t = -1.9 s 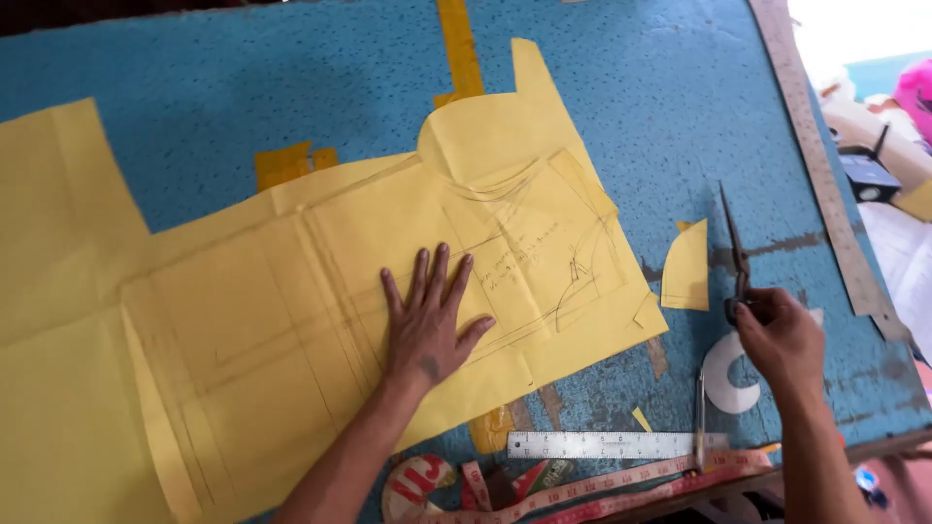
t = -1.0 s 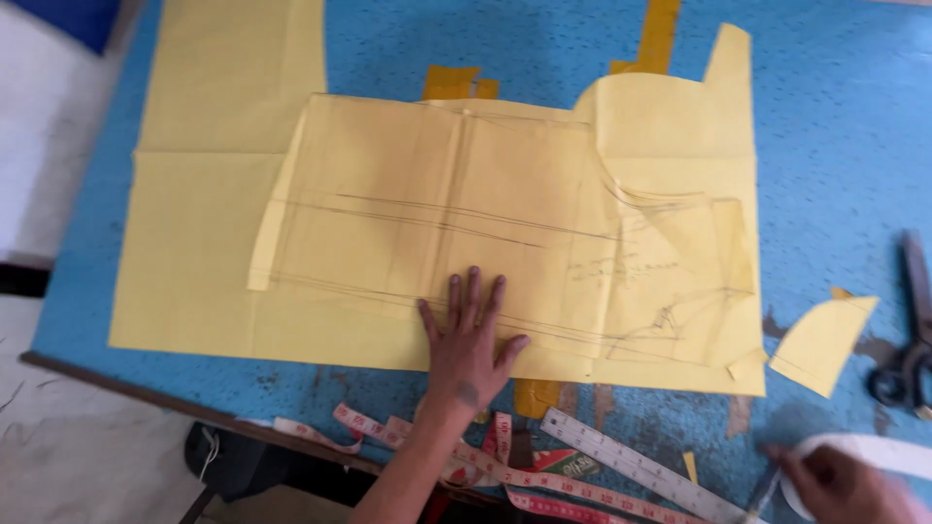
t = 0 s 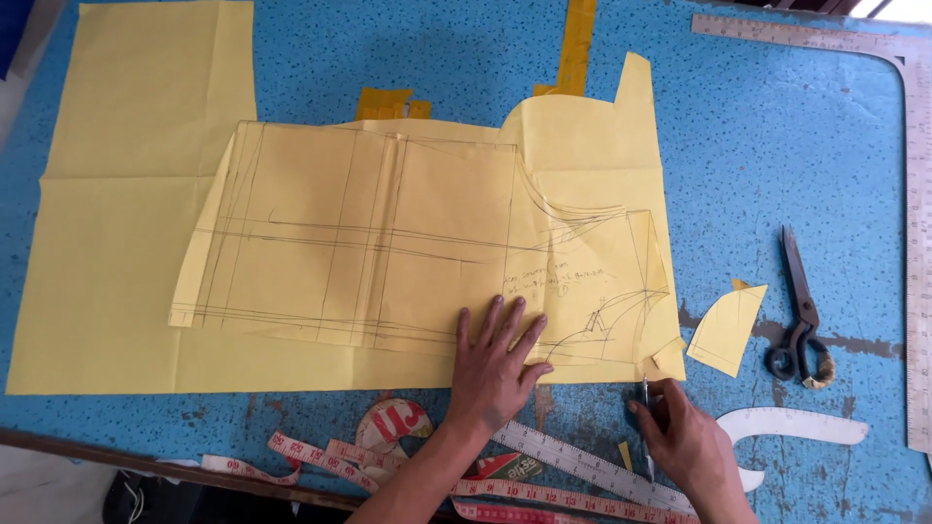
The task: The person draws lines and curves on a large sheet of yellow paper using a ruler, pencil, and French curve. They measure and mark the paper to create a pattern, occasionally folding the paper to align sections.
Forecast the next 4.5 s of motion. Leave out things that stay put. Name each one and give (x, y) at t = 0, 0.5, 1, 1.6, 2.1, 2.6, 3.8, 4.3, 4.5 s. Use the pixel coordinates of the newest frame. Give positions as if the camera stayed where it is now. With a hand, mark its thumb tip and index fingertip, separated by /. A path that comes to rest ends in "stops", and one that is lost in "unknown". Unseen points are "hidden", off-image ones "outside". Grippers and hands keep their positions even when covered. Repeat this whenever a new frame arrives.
yellow bodice pattern piece with pencil lines: (422, 245) (407, 244) (403, 247) (398, 247) (633, 233) (430, 250) (395, 246) stops
short steel ruler: (597, 472) (597, 472) (597, 472) (597, 472) (597, 472) (597, 472) (573, 462) (607, 474) (597, 458)
slim silver pen: (647, 429) (643, 433) (640, 437) (639, 441) (630, 429) (630, 429) (630, 429) (644, 437) (670, 436)
left hand: (550, 364)/(543, 315) (531, 350)/(535, 340) (535, 351)/(537, 342) (541, 335)/(540, 337) (591, 104)/(602, 88) (224, 296)/(250, 270) (532, 459)/(536, 427) (551, 461)/(561, 434) (526, 430)/(530, 431)
right hand: (632, 407)/(652, 404) (628, 419)/(646, 411) (628, 418)/(648, 414) (628, 417)/(648, 413) (715, 351)/(735, 302) (461, 226)/(475, 176) (616, 474)/(618, 455) (644, 474)/(656, 471) (675, 470)/(685, 467)

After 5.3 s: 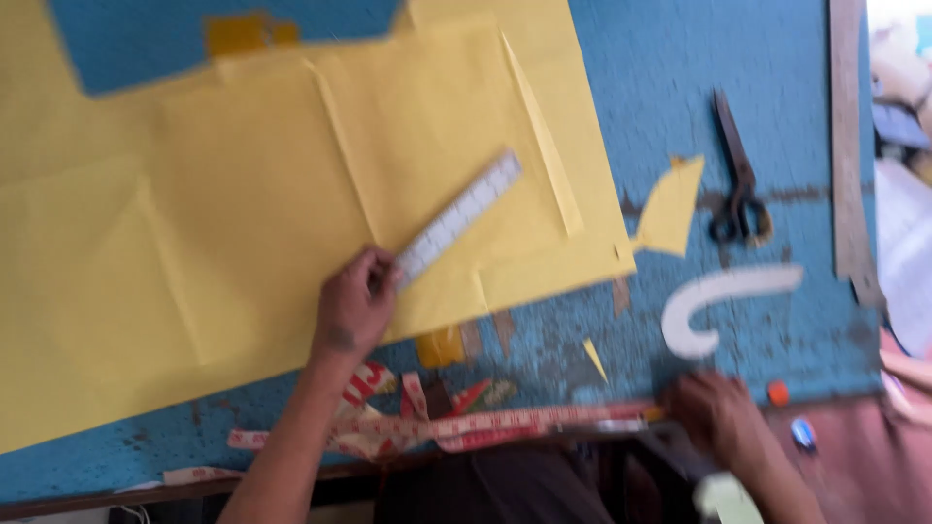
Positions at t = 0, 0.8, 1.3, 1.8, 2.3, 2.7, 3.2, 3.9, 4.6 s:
short steel ruler: (444, 229) (524, 156) (545, 147) (546, 137) (509, 122) (515, 120) (523, 110) stops
yellow pencil: (652, 416) (664, 411) (735, 254) (600, 153) (605, 147) (617, 174) (582, 219) (584, 214) (597, 213)
left hand: (397, 273)/(395, 271) (521, 229)/(513, 163) (542, 217)/(523, 150) (539, 213)/(517, 148) (575, 216)/(552, 172) (529, 199)/(518, 177) (505, 194)/(508, 191) (507, 198)/(510, 193) (513, 146)/(495, 153)
right hand: (683, 417)/(672, 410) (666, 423)/(673, 410) (692, 257)/(707, 263) (575, 169)/(560, 142) (598, 155)/(581, 133) (600, 190)/(584, 166) (560, 234)/(542, 206) (565, 208)/(544, 205) (572, 222)/(540, 204)

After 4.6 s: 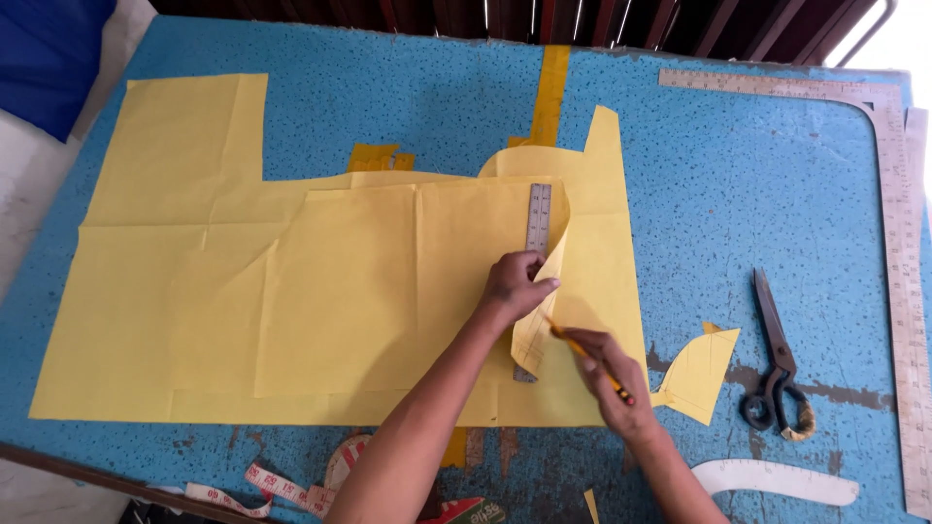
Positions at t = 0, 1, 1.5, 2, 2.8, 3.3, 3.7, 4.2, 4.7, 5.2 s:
short steel ruler: (534, 255) (534, 255) (534, 255) (534, 255) (551, 296) (553, 296) (557, 297) (554, 296) (559, 295) (562, 294)
yellow pencil: (588, 360) (586, 309) (584, 309) (590, 294) (609, 312) (610, 306) (612, 306) (621, 344) (626, 359) (609, 366)
left hand: (556, 281)/(538, 283) (550, 284)/(551, 272) (553, 288)/(553, 275) (557, 294)/(553, 276) (564, 341)/(557, 274) (568, 344)/(558, 277) (572, 346)/(558, 279) (571, 346)/(558, 277) (576, 345)/(559, 278) (579, 344)/(559, 277)
right hand: (585, 361)/(564, 337) (579, 309)/(568, 286) (580, 308)/(568, 284) (596, 280)/(574, 283) (602, 315)/(596, 295) (603, 310)/(594, 292) (603, 308)/(596, 294) (616, 344)/(604, 328) (621, 357)/(608, 346) (602, 364)/(589, 349)

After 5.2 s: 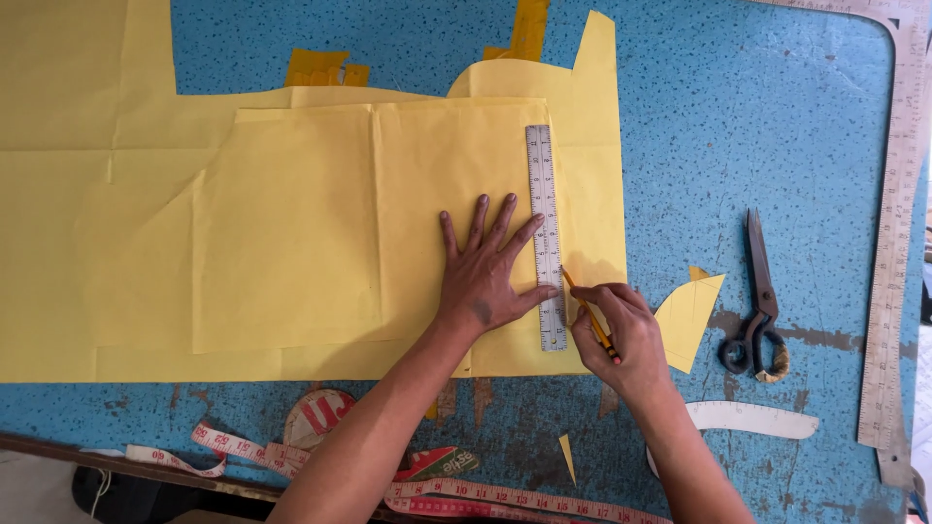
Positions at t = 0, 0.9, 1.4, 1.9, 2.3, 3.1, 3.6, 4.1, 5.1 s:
yellow bodice pattern piece with pencil lines: (320, 233) (320, 233) (320, 233) (320, 233) (320, 233) (320, 233) (321, 230) (363, 244) (270, 241)
short steel ruler: (546, 237) (546, 235) (546, 235) (541, 240) (507, 256) (424, 318) (424, 318) (424, 318) (457, 313)
yellow pencil: (591, 314) (587, 315) (582, 257) (623, 393) (577, 330) (581, 333) (576, 334) (577, 336) (587, 332)
left hand: (559, 291)/(540, 217) (559, 290)/(540, 216) (557, 291)/(541, 216) (552, 292)/(538, 216) (508, 315)/(478, 277) (326, 275)/(321, 244) (117, 274)/(83, 261) (361, 367)/(367, 314) (416, 325)/(409, 294)
right hand: (584, 312)/(570, 297) (582, 313)/(569, 297) (570, 253)/(566, 237) (610, 386)/(595, 370) (569, 325)/(573, 296) (577, 327)/(580, 311) (570, 329)/(579, 306) (569, 330)/(582, 309) (589, 325)/(587, 298)

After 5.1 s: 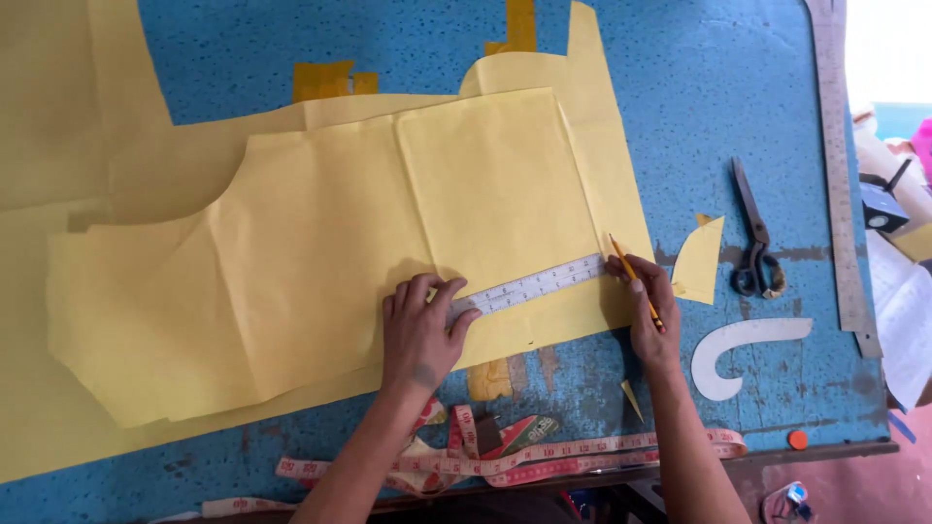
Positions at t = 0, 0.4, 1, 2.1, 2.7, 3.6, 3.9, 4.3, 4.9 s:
short steel ruler: (510, 294) (512, 292) (510, 293) (506, 293) (508, 293) (508, 292) (510, 291) (486, 262) (468, 179)
yellow pencil: (636, 284) (657, 280) (511, 364) (489, 369) (494, 374) (572, 340) (582, 344) (588, 329) (593, 319)
left hand: (478, 312)/(462, 285) (473, 305)/(466, 290) (469, 305)/(465, 297) (467, 303)/(461, 299) (470, 304)/(462, 300) (468, 301)/(460, 296) (469, 308)/(461, 296) (455, 272)/(454, 260) (437, 181)/(445, 171)
right hand: (639, 277)/(627, 255) (666, 277)/(651, 250) (489, 352)/(481, 336) (470, 352)/(459, 346) (471, 357)/(460, 358) (556, 324)/(546, 311) (555, 327)/(549, 325) (576, 313)/(565, 294) (574, 302)/(572, 286)

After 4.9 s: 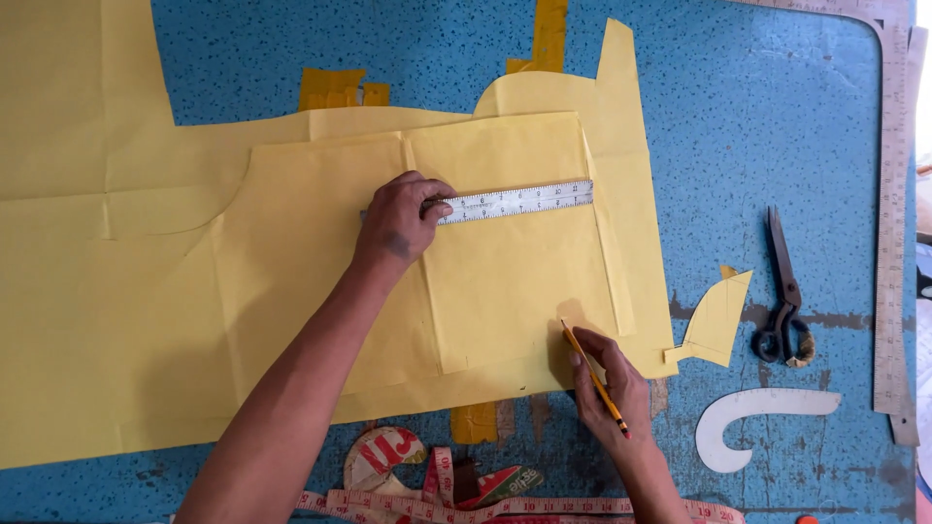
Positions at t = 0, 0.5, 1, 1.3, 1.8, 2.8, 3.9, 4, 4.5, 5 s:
short steel ruler: (478, 205) (478, 206) (480, 208) (494, 322) (496, 333) (497, 331) (475, 197) stops
yellow pencil: (594, 376) (587, 332) (546, 283) (558, 415) (572, 414) (550, 400) (598, 354) (591, 336) (535, 255) (530, 251)
left hand: (444, 206)/(454, 196) (450, 208)/(453, 196) (450, 212)/(454, 200) (460, 324)/(469, 313) (461, 335)/(471, 322) (464, 335)/(474, 319) (441, 196)/(455, 187) (441, 196)/(455, 188) (448, 200)/(457, 191) (448, 199)/(456, 193)
right hand: (576, 355)/(575, 335) (571, 313)/(571, 294) (526, 270)/(526, 245) (537, 406)/(523, 382) (553, 405)/(550, 379) (534, 388)/(526, 361) (577, 343)/(567, 321) (571, 326)/(562, 305) (522, 244)/(513, 222) (517, 239)/(509, 222)

